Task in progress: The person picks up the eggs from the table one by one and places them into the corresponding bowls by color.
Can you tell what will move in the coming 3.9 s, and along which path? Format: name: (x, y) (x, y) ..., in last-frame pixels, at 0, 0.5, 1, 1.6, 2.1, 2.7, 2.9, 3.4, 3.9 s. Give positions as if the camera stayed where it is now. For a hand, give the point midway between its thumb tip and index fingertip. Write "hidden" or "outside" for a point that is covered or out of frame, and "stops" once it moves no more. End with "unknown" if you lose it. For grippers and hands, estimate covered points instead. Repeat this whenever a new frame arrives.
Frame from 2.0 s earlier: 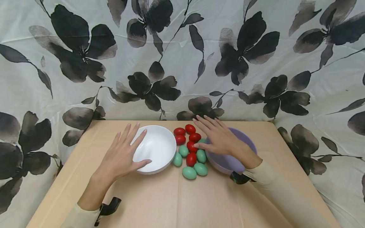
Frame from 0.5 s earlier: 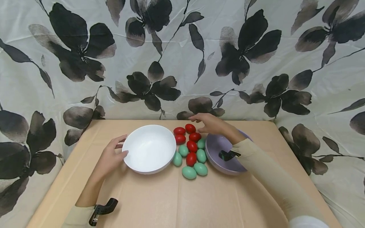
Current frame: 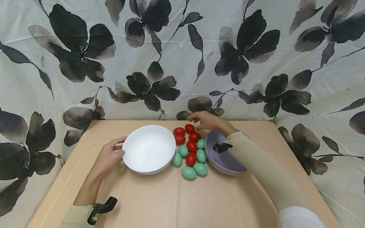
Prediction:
right hand: (191, 125) (188, 125) (186, 126) (187, 129) (187, 129) (187, 125) (186, 124) (184, 123) (183, 124)

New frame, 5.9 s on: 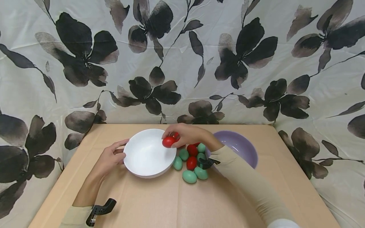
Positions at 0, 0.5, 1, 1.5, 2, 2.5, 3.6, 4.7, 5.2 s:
red plastic egg: (169, 142) (165, 147) (163, 150) (160, 152) (158, 157) (158, 162) (155, 153) stops
right hand: (166, 144) (161, 149) (159, 152) (156, 155) (155, 160) (155, 163) (162, 144) (172, 131) (174, 132)

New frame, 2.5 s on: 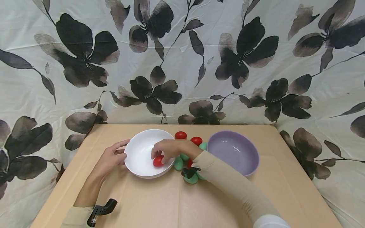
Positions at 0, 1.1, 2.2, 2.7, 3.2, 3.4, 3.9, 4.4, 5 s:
red plastic egg: (159, 161) (155, 151) stops
right hand: (156, 163) (162, 144) (172, 131) (175, 132) (177, 133) stops

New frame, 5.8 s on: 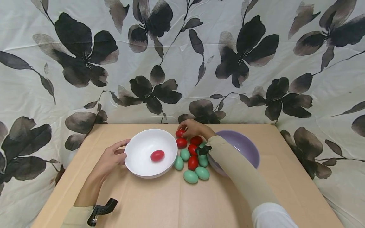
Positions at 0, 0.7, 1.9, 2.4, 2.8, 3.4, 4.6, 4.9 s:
red plastic egg: (180, 133) (180, 131) (180, 128) (181, 130) (180, 131) (175, 138) (167, 147) (165, 149)
right hand: (179, 134) (178, 132) (179, 129) (179, 131) (178, 133) (173, 140) (164, 149) (162, 151)

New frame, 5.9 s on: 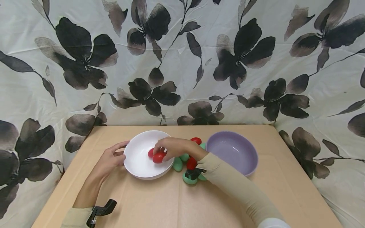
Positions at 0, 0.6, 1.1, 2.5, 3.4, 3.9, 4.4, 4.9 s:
right hand: (157, 160) (156, 163) (155, 160) (170, 147) (182, 140) (188, 139) (191, 140) (192, 142)

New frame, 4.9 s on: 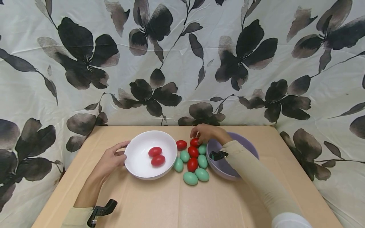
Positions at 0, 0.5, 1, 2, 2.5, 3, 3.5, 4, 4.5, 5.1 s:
red plastic egg: (195, 142) (195, 142) (195, 142) (194, 141) (193, 141) (192, 139) (189, 138) (185, 139) (180, 142) (175, 145)
right hand: (194, 142) (194, 143) (194, 143) (192, 143) (192, 143) (190, 140) (187, 140) (183, 141) (177, 145) (172, 148)

